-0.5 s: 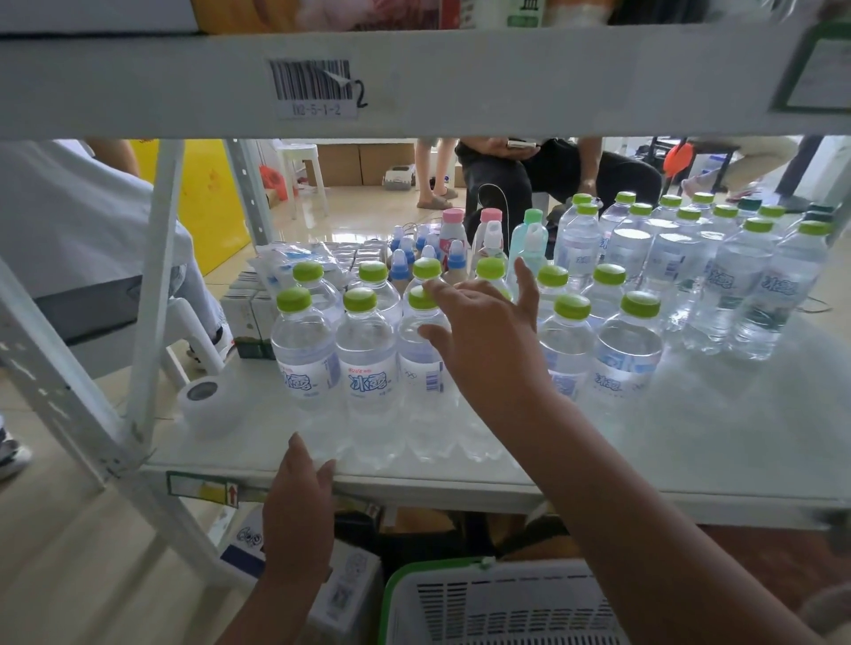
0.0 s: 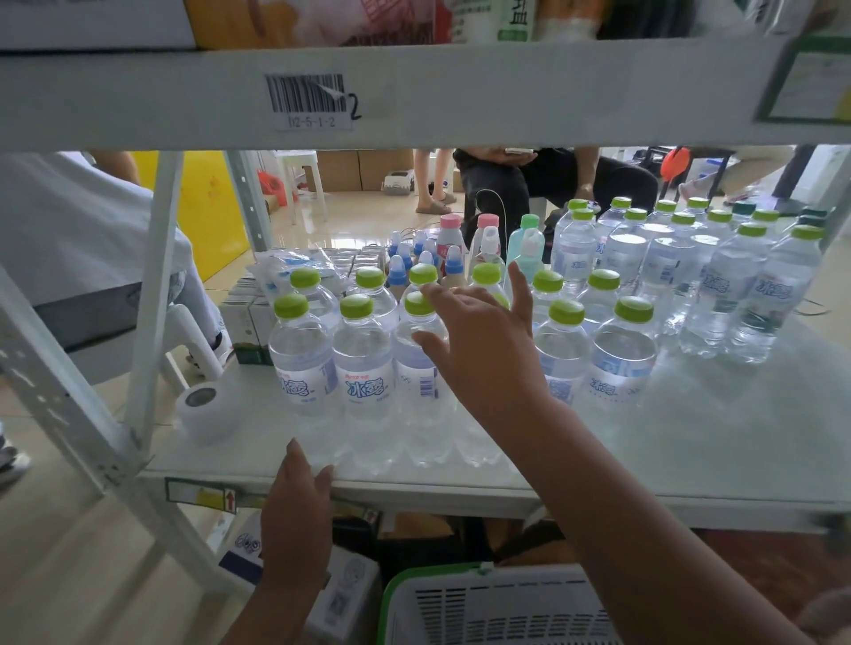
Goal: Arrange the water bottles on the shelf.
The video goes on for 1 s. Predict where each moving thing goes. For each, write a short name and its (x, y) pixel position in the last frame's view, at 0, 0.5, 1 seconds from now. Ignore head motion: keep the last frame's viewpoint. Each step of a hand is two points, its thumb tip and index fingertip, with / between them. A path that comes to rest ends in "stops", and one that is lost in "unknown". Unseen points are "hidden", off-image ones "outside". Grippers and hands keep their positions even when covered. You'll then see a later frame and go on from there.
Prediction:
right hand: (417, 329)/(427, 289) (442, 321)/(452, 280) (474, 325)/(481, 294)

